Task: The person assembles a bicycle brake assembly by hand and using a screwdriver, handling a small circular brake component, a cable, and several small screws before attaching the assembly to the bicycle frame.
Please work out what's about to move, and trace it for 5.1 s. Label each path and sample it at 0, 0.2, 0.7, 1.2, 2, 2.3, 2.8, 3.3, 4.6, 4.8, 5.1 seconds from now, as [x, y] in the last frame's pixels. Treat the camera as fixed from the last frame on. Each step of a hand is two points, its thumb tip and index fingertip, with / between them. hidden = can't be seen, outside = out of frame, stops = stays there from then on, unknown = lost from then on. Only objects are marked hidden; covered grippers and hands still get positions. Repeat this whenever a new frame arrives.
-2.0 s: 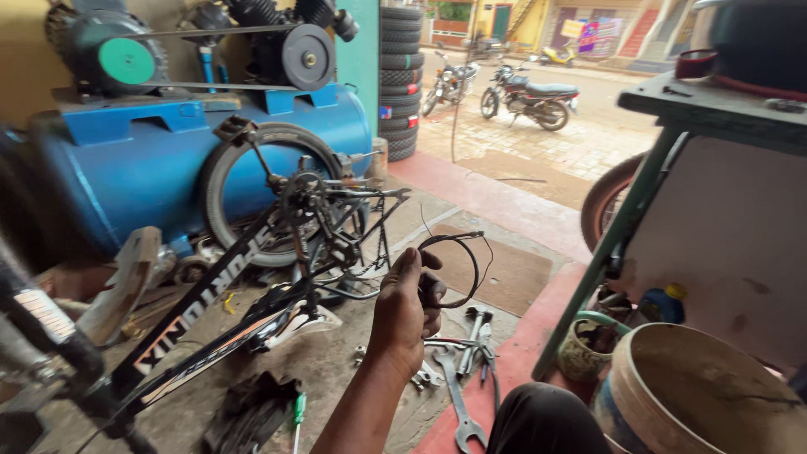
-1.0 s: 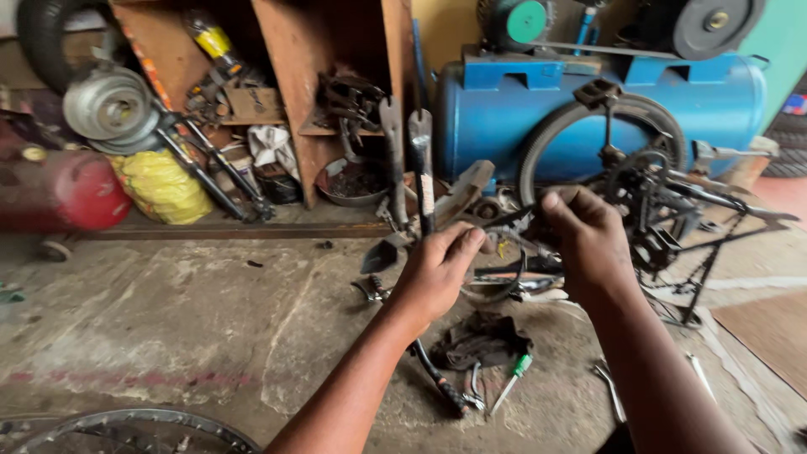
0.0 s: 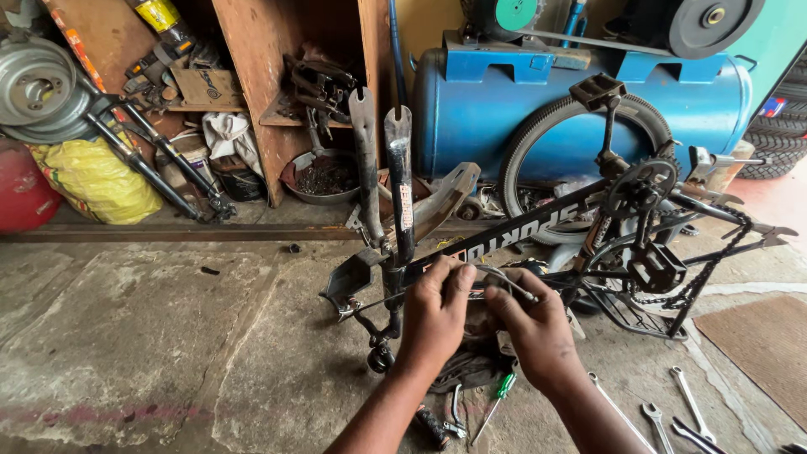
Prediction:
coiled black brake cable: [488, 300] [483, 301] [478, 304] [482, 308] [476, 313] [508, 313] [508, 314] hidden hidden hidden hidden
black and silver brake lever: [455, 415] [455, 415] [455, 415] [455, 415] [455, 415] [455, 415] [455, 415] [455, 415] [443, 385] [395, 375] [318, 359]
left hand: [468, 265]/[470, 281] [485, 275]/[483, 283] [475, 278]/[480, 262] [482, 286]/[481, 270] [486, 296]/[483, 303] [507, 298]/[502, 286] [410, 260]/[421, 279] [425, 278]/[437, 264] [352, 266]/[361, 266] [313, 292]/[320, 300] [304, 340]/[318, 348]
right hand: [491, 290]/[483, 283] [496, 287]/[498, 272] [526, 272]/[499, 279] [525, 277]/[514, 265] [497, 302]/[492, 297] [501, 292]/[511, 264] [504, 300]/[498, 307] [502, 280]/[496, 261] [435, 387]/[438, 377] [375, 382]/[374, 370] [316, 361]/[311, 329]

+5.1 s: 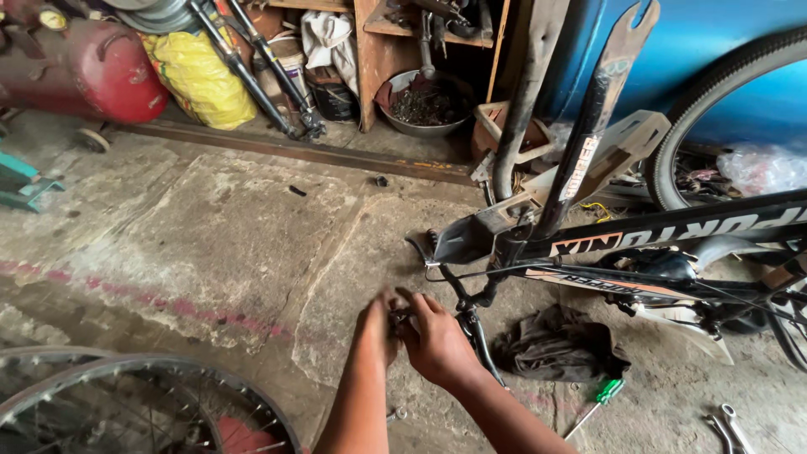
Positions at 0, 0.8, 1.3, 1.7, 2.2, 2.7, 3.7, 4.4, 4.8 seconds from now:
green-handled screwdriver: [596, 406] [596, 406] [596, 406] [605, 400] [562, 317] [507, 307] [507, 303] [508, 297] [511, 296]
black and silver brake lever: [400, 318] [426, 322] stops
left hand: [382, 289]/[396, 300] [465, 252]/[457, 251] [467, 316]/[436, 314] [492, 320]/[466, 316] [487, 320]/[462, 315] [491, 318]/[461, 317] [488, 312]/[460, 314] [470, 323]/[468, 310] [463, 320]/[479, 315]
right hand: [404, 328]/[402, 291] [588, 273]/[577, 251] [602, 317]/[605, 318] [636, 421]/[615, 391] [574, 326]/[572, 324] [524, 315]/[531, 307] [521, 307]/[532, 313] [521, 293]/[525, 279] [511, 284]/[514, 270]

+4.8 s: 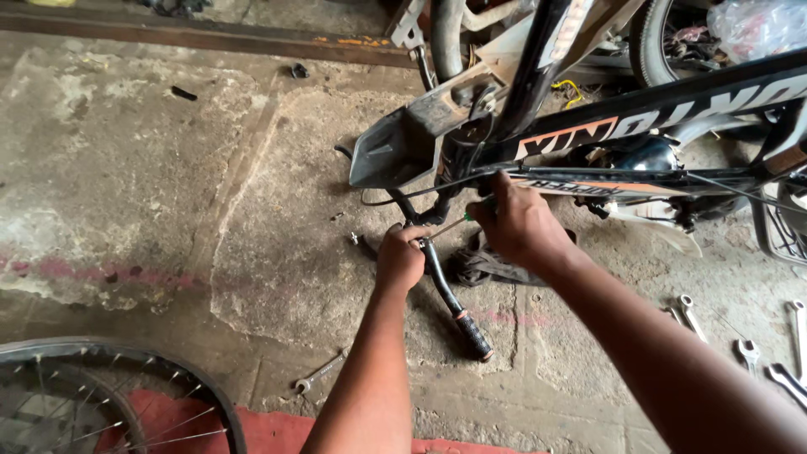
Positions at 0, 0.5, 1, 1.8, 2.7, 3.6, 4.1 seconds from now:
right hand: [464, 202]/[469, 181] [470, 212]/[475, 193] [482, 209]/[483, 206] [481, 212]/[486, 202] [496, 214]/[502, 217] [490, 202]/[500, 221] [490, 206]/[497, 209]

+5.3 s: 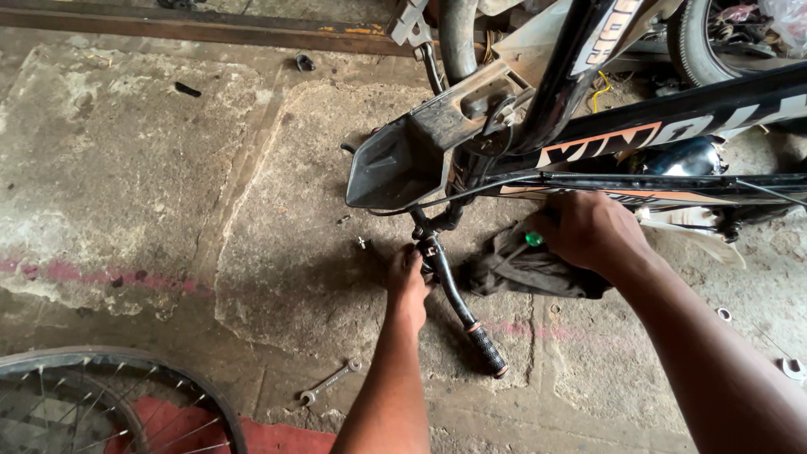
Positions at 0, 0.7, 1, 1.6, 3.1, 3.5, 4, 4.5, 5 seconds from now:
green-handled screwdriver: [527, 241] [481, 239] [480, 237] [485, 248] [462, 239] [456, 239] [464, 238] [465, 237] [458, 238]
left hand: [415, 253]/[413, 249] [413, 245]/[431, 247] [432, 241]/[430, 245] [436, 245]/[421, 249] [461, 251]/[428, 236] [454, 249]/[420, 235] [453, 251]/[415, 238] [459, 249]/[417, 240] [457, 255]/[422, 238]
right hand: [530, 222]/[546, 223] [495, 219]/[507, 230] [498, 218]/[517, 238] [493, 231]/[513, 252] [485, 245]/[484, 234] [488, 249]/[475, 231] [484, 247]/[481, 233] [480, 244]/[492, 241] [471, 241]/[484, 236]

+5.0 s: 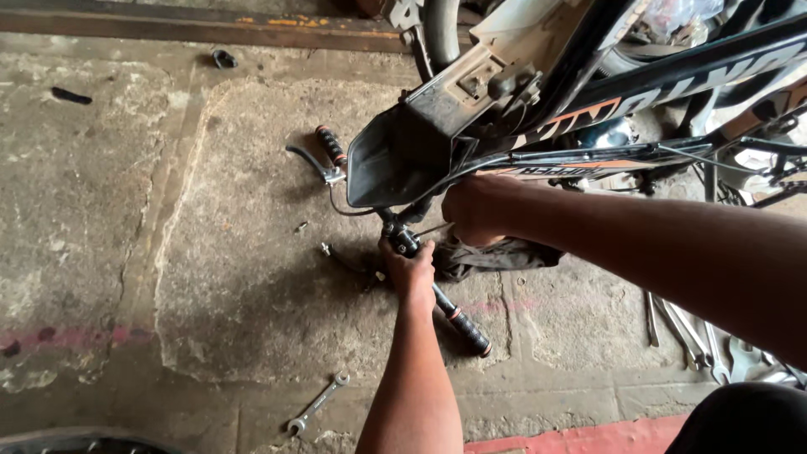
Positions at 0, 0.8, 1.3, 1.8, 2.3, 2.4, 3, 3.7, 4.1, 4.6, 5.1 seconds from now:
green-handled screwdriver: [445, 227] [439, 228] [443, 228] [452, 235] [455, 227] [454, 227] [449, 226] [443, 226] [423, 232] stops
right hand: [459, 228]/[470, 222] [467, 234]/[480, 224] [468, 233]/[477, 225] [472, 235]/[466, 221] [469, 217]/[481, 220] [468, 219]/[476, 221] [434, 238]/[426, 225] [464, 212]/[478, 216] [463, 240]/[470, 225] [449, 235]/[451, 223] [435, 234]/[439, 229]

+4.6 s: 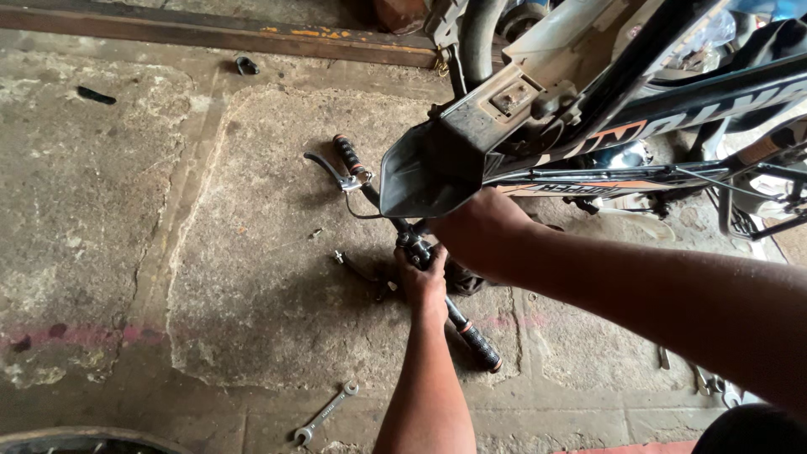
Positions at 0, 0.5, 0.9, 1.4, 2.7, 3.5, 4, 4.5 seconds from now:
green-handled screwdriver: [437, 243] [439, 242] [441, 241] [448, 243] [472, 242] [463, 237] [441, 236] hidden
right hand: [460, 247]/[463, 236] [447, 246]/[450, 241] [468, 251]/[472, 238] [483, 258]/[492, 250] [481, 227]/[491, 228] [473, 239]/[474, 220] [490, 244]/[496, 233] [463, 245]/[462, 228]

